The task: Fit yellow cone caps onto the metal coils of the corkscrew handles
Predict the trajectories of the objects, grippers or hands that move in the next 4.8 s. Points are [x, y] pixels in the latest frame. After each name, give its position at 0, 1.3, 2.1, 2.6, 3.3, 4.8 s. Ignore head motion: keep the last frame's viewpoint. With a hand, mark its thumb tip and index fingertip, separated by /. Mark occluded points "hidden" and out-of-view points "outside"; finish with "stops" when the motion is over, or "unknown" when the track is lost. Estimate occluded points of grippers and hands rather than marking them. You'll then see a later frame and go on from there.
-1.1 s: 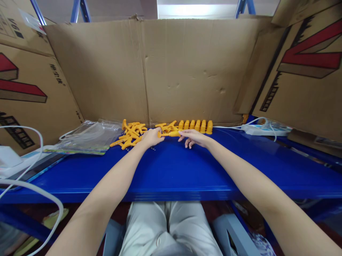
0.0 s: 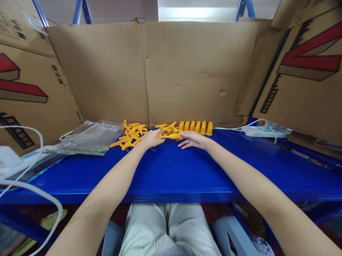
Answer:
yellow T-handle corkscrew: [160, 136] [157, 126] stops
yellow cone cap: [175, 136] [160, 130] stops
left hand: [164, 140]/[161, 136] [154, 140]/[151, 137] [154, 139]/[151, 137] [154, 139]/[151, 137] [144, 140]/[145, 139] [142, 132]/[145, 130]
right hand: [178, 133]/[177, 135] [161, 134]/[156, 132] [191, 129]/[190, 124] [194, 133]/[195, 129] [190, 138]/[191, 134] [189, 138]/[190, 135]

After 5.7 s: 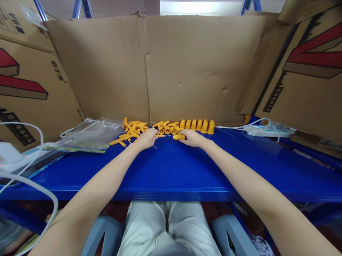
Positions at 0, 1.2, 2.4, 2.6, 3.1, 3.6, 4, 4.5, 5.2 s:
right hand: [180, 140]/[178, 137] [178, 140]/[174, 135] [177, 137]/[172, 133] [177, 138]/[172, 132] [176, 141]/[171, 135] [176, 141]/[172, 136] [177, 137]/[179, 132] [176, 134]/[179, 133] [178, 128]/[178, 135]

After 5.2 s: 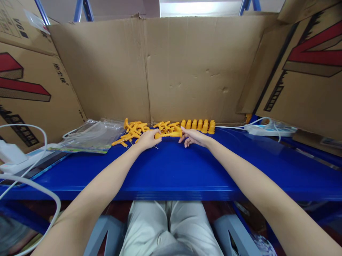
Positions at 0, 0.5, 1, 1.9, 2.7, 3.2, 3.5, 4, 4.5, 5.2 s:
yellow T-handle corkscrew: [159, 136] [160, 136] [159, 136] [159, 137] [159, 136] [158, 135] [158, 135] [158, 136] [160, 131] [156, 124]
yellow cone cap: [176, 134] [178, 134] [177, 135] [175, 136] [175, 135] [173, 135] [173, 134] [173, 135] [176, 129] [164, 130]
left hand: [160, 138]/[160, 135] [161, 138]/[162, 134] [160, 139]/[161, 135] [159, 140]/[160, 136] [164, 139]/[160, 136] [164, 138]/[160, 136] [164, 138]/[160, 136] [164, 138]/[160, 135] [164, 135]/[160, 125] [148, 138]/[150, 138]
right hand: [179, 128]/[179, 135] [180, 125]/[181, 138] [178, 129]/[180, 138] [178, 133]/[181, 139] [178, 127]/[179, 139] [177, 135]/[176, 132] [176, 133]/[176, 135] [176, 132]/[178, 136] [179, 128]/[181, 126] [158, 130]/[152, 126]

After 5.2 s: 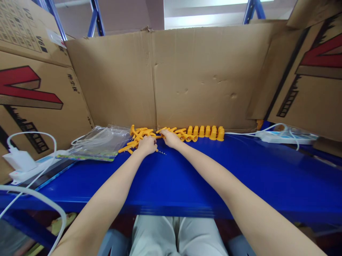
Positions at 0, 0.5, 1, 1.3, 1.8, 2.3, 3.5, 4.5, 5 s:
yellow cone cap: [171, 136] [163, 137] [163, 137] [163, 137] [163, 137] [163, 137] [163, 137] hidden hidden
yellow cone cap: hidden hidden hidden hidden [193, 125] hidden [193, 141] [189, 142] [183, 143]
left hand: [155, 145]/[157, 144] [155, 145]/[156, 146] [155, 145]/[156, 146] [155, 145]/[156, 146] [155, 145]/[156, 146] [155, 145]/[156, 146] [159, 143]/[161, 139] [164, 145]/[165, 141] [168, 146]/[168, 140]
right hand: [165, 137]/[158, 133] [161, 140]/[159, 133] [181, 129]/[181, 125] [192, 132]/[187, 129] [195, 124]/[192, 121] unknown

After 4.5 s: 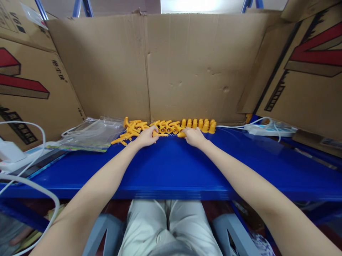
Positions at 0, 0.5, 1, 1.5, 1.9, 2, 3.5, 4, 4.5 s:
yellow cone cap: [182, 134] [176, 135] [173, 134] [174, 134] [173, 134] [173, 134] [175, 134] [178, 138] [176, 135]
right hand: [185, 136]/[181, 133] [175, 139]/[171, 134] [176, 139]/[173, 130] [177, 126]/[177, 138] [174, 132]/[179, 137] [174, 130]/[180, 137] [175, 138]/[170, 132] [174, 129]/[175, 137] [172, 138]/[170, 133]

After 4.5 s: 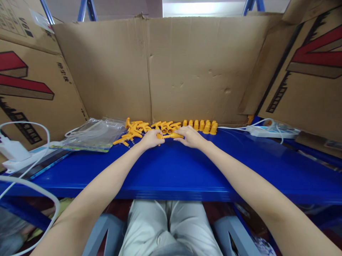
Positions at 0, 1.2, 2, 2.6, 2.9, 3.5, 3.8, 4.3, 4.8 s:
yellow T-handle corkscrew: [160, 137] [161, 135] [163, 133] [165, 113] [151, 117] [156, 122] stops
yellow cone cap: [177, 136] [179, 135] [177, 131] [172, 118] [156, 125] hidden hidden hidden [155, 131]
yellow T-handle corkscrew: hidden hidden hidden hidden hidden hidden [141, 129] [146, 135] [148, 137]
left hand: [163, 140]/[162, 138] [167, 138]/[162, 134] [167, 138]/[162, 125] [156, 137]/[156, 135] [150, 137]/[151, 134] [145, 134]/[146, 133] [143, 128]/[144, 128] [143, 122]/[143, 122] [150, 130]/[148, 130]
right hand: [174, 139]/[172, 134] [174, 139]/[172, 136] [178, 130]/[178, 129] [167, 118]/[166, 114] [155, 127]/[150, 122] [154, 130]/[149, 128] [156, 130]/[152, 129] [156, 133]/[152, 130] [179, 122]/[177, 120]

